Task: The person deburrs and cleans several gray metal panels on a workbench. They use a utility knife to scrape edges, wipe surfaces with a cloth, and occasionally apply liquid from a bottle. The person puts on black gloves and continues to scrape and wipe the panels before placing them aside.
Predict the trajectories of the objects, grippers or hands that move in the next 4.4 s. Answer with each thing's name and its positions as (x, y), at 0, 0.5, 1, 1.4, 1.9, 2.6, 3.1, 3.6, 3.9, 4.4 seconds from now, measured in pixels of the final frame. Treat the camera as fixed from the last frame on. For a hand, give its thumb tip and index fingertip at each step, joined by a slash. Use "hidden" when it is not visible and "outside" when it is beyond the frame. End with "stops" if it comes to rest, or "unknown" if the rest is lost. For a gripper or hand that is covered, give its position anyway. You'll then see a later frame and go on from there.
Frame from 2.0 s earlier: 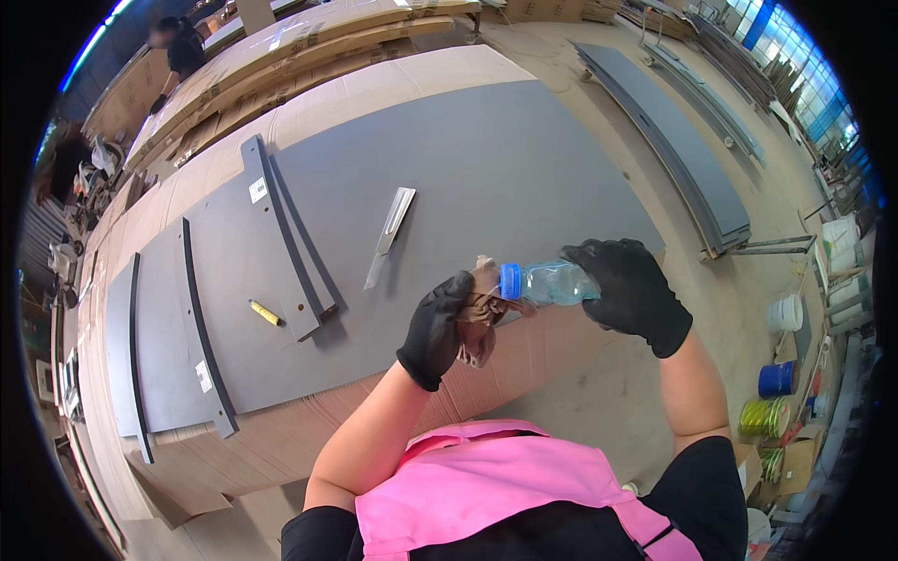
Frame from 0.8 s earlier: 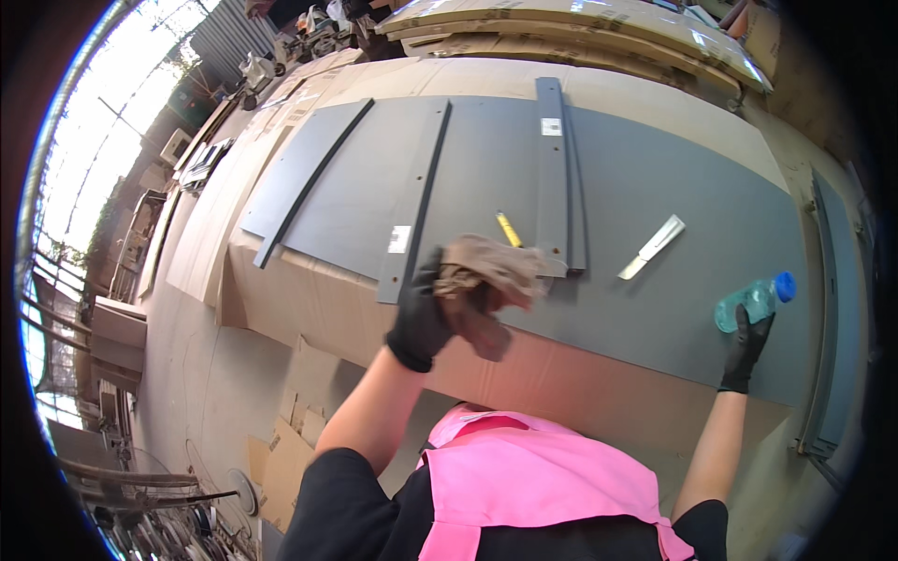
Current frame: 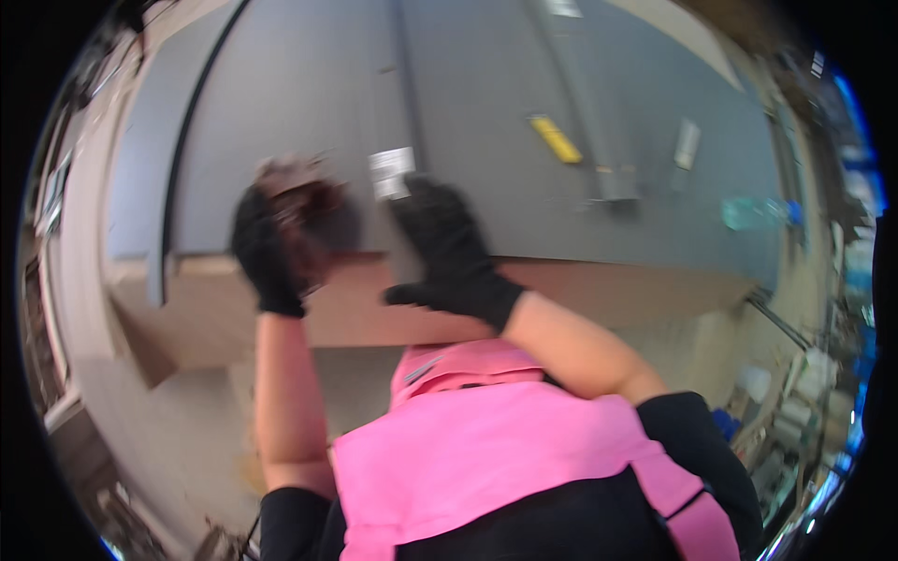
brown cloth rag: (305, 210) (347, 155) (342, 174) (306, 233) (343, 220) (346, 175) (334, 195) (336, 177) (312, 203) (356, 216)
left hand: (280, 203)/(280, 178) (369, 202)/(381, 168) (366, 194)/(384, 161) (335, 259)/(334, 233) (368, 242)/(358, 239) (374, 190)/(363, 201) (369, 139)/(356, 151) (365, 128)/(356, 130) (327, 212)/(321, 219) (383, 262)/(379, 254)
right hand: (392, 294)/(400, 198) (397, 298)/(398, 206) (395, 300)/(393, 209) (398, 296)/(397, 204) (406, 277)/(417, 188) (406, 274)/(416, 189) (406, 277)/(416, 186) (405, 275)/(421, 181) (404, 272)/(421, 177) (407, 267)/(423, 174)

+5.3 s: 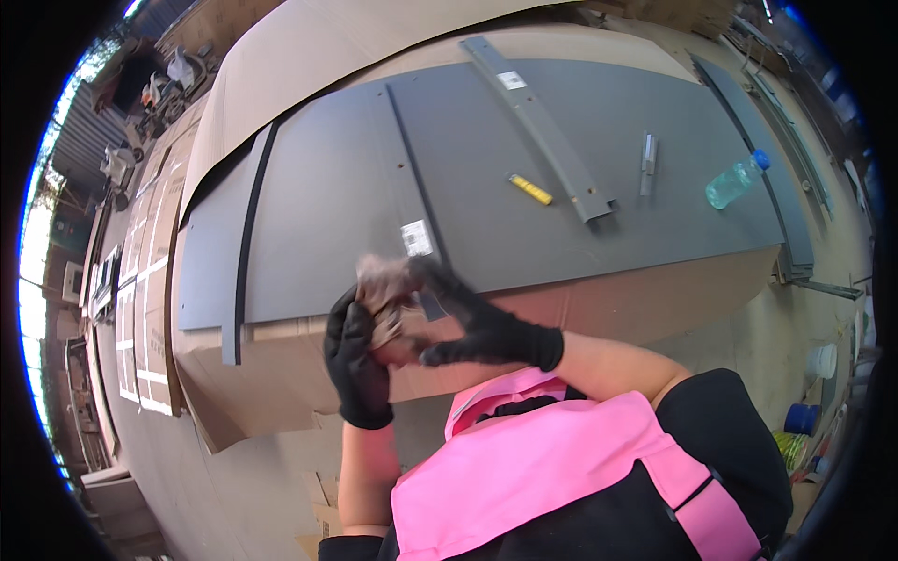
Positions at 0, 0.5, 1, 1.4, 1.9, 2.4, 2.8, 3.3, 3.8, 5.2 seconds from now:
brown cloth rag: (389, 306) (696, 160) (679, 163) stops
narrow gray panel with holes and label: (398, 182) (400, 175) (397, 179) (391, 217) (387, 218) (373, 212) (359, 221) (422, 169) (426, 157) (426, 157)
yellow utility knife: (529, 188) (529, 188) (529, 188) (527, 185) (524, 182) (527, 195) (570, 223) (576, 226) (571, 220) (590, 231)
left hand: (363, 310)/(373, 288) (455, 311)/(424, 268) (434, 307)/(405, 280) (404, 308)/(432, 297) (428, 310)/(438, 304) (389, 221)/(354, 214) (287, 253)/(300, 215) (375, 175)/(401, 149) (533, 316)/(541, 291) (419, 248)/(420, 229)
right hand: (422, 341)/(418, 255) (698, 171)/(705, 151) (635, 147)/(641, 112) (509, 211)/(500, 188) (537, 196)/(529, 170) (535, 206)/(531, 190) (566, 240)/(559, 231) (565, 237)/(566, 236) (560, 232)/(561, 232) (572, 238)/(573, 236)

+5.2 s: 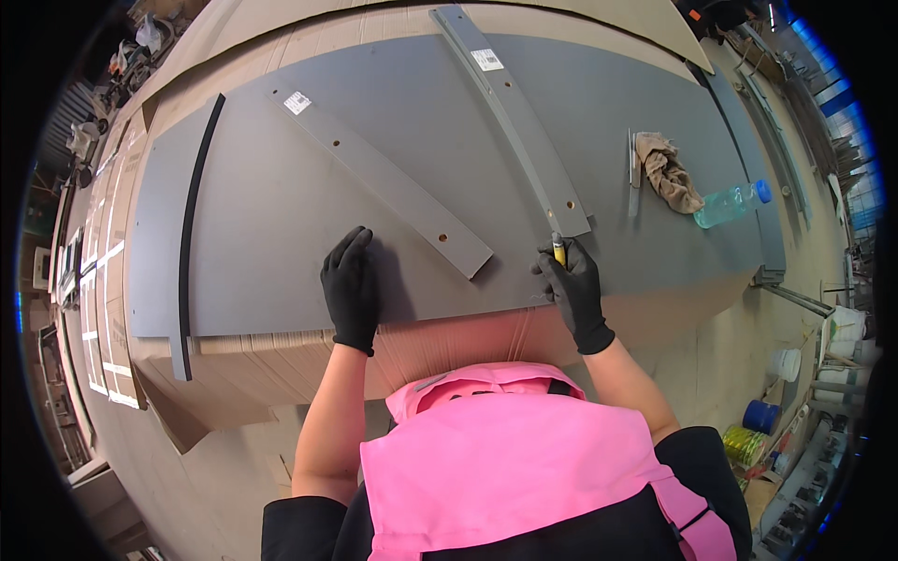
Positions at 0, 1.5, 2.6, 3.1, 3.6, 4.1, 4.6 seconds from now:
narrow gray panel with holes and label: (372, 168) (406, 147) (380, 215) (381, 214) (381, 214) (381, 214) (374, 218)
yellow utility knife: (560, 252) (597, 286) (620, 300) (544, 204) (347, 323) (409, 248) (410, 258)
flat silver scraper blade: (633, 174) (633, 174) (633, 174) (633, 174) (633, 174) (629, 171) (635, 155)
left hand: (365, 258)/(367, 236) (466, 299)/(519, 169) (457, 282)/(477, 252) (551, 221)/(550, 201) (362, 313)/(368, 303) (417, 240)/(427, 218) (411, 253)/(417, 238)
right hand: (539, 255)/(540, 252) (576, 317)/(541, 195) (605, 308)/(602, 263) (541, 259)/(556, 159) (628, 254)/(628, 233) (638, 175)/(626, 155) (644, 143)/(637, 127)

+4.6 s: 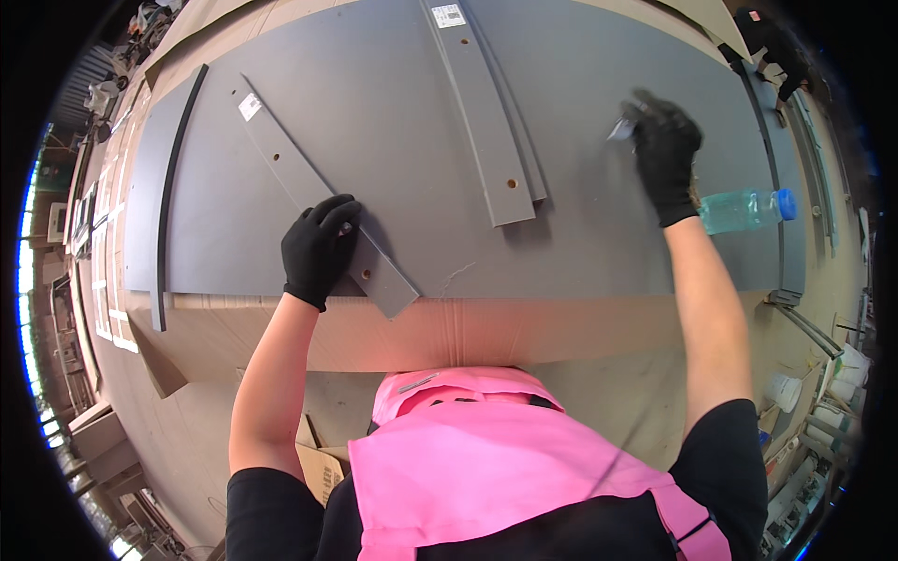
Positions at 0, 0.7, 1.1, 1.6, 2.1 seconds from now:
narrow gray panel with holes and label: (306, 189) (316, 213) stops
flat silver scraper blade: (623, 130) (397, 317) (397, 315) (391, 317) (375, 331)
right hand: (638, 118)/(631, 97) (432, 336)/(434, 332) (425, 329)/(442, 310) (419, 332)/(434, 317) (405, 339)/(416, 327)

